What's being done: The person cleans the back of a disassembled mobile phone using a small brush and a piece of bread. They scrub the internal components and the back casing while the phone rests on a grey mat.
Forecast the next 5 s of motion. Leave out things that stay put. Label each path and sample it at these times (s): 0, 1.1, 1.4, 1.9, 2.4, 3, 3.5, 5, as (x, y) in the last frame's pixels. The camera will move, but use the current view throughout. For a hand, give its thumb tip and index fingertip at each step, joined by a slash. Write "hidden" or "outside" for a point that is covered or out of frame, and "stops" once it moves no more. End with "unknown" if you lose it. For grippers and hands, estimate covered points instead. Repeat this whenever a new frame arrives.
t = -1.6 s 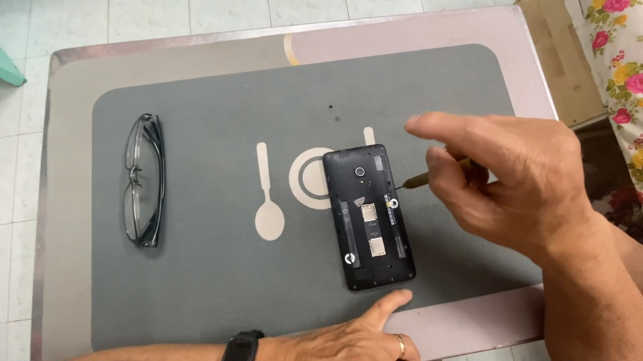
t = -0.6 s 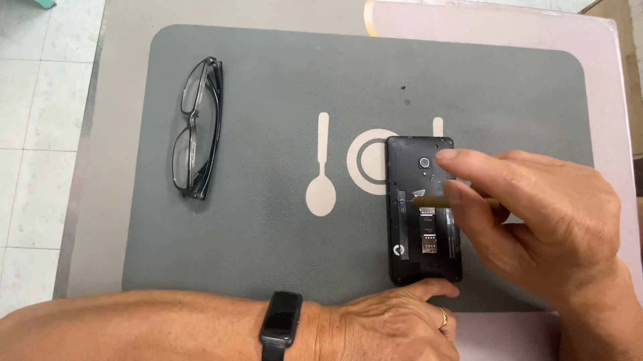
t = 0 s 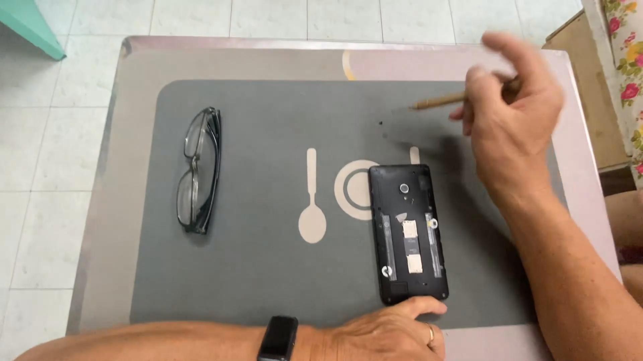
small brass-coloured screwdriver: (457, 98) (442, 116) (480, 148) (447, 223) (431, 220) (419, 220) hidden hidden
tiny black screw: (381, 122) (382, 127) (383, 161) (385, 232) (379, 227) (376, 225) hidden hidden
right hand: (477, 71)/(480, 42) (463, 93)/(463, 67) (492, 119)/(494, 95) (468, 177)/(447, 178) (459, 179)/(425, 184) (443, 183)/(411, 185) (414, 226)/(378, 216) (396, 214)/(391, 200)

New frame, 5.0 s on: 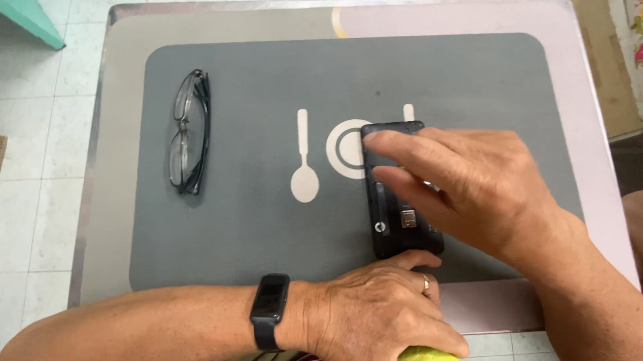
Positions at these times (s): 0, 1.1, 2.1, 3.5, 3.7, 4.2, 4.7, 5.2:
small brass-coloured screwdriver: hidden (405, 175) (394, 176) (386, 176) (406, 168) hidden hidden hidden
left hand: (430, 353)/(454, 358) (431, 346)/(436, 345) (429, 342)/(429, 344) (433, 340)/(426, 335) (432, 338)/(426, 336) (429, 327)/(429, 334) (429, 324)/(423, 329) (427, 323)/(422, 331)
right hand: (385, 163)/(379, 147) (390, 166)/(384, 146) (401, 168)/(379, 142) (405, 162)/(371, 150) (391, 158)/(374, 140) (380, 148)/(345, 144) (403, 171)/(347, 165) (383, 152)/(361, 144)

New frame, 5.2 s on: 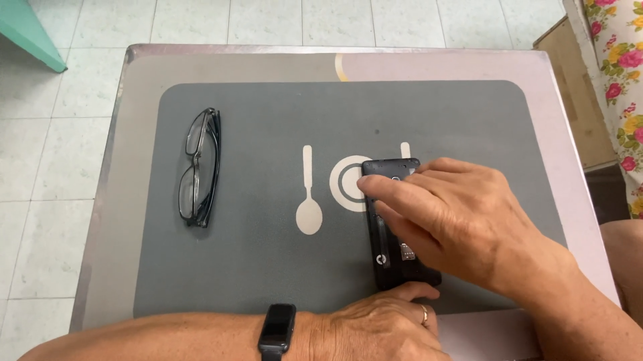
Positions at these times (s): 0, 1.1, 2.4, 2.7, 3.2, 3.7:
left hand: (429, 355)/outside (427, 353)/(412, 360) (425, 349)/(413, 359) (426, 344)/(415, 356) (428, 359)/(422, 360) outside
right hand: (388, 192)/(369, 187) (402, 205)/(362, 202) (406, 209)/(365, 202) (393, 206)/(366, 196) (403, 212)/(365, 203) (388, 198)/(380, 194)

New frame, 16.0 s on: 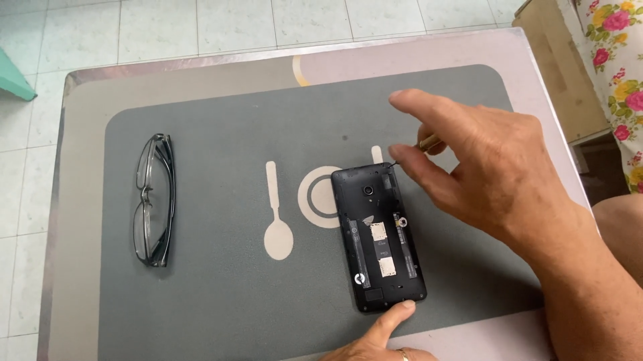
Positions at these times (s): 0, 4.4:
right hand: (404, 143)/(400, 107) (427, 147)/(390, 118)

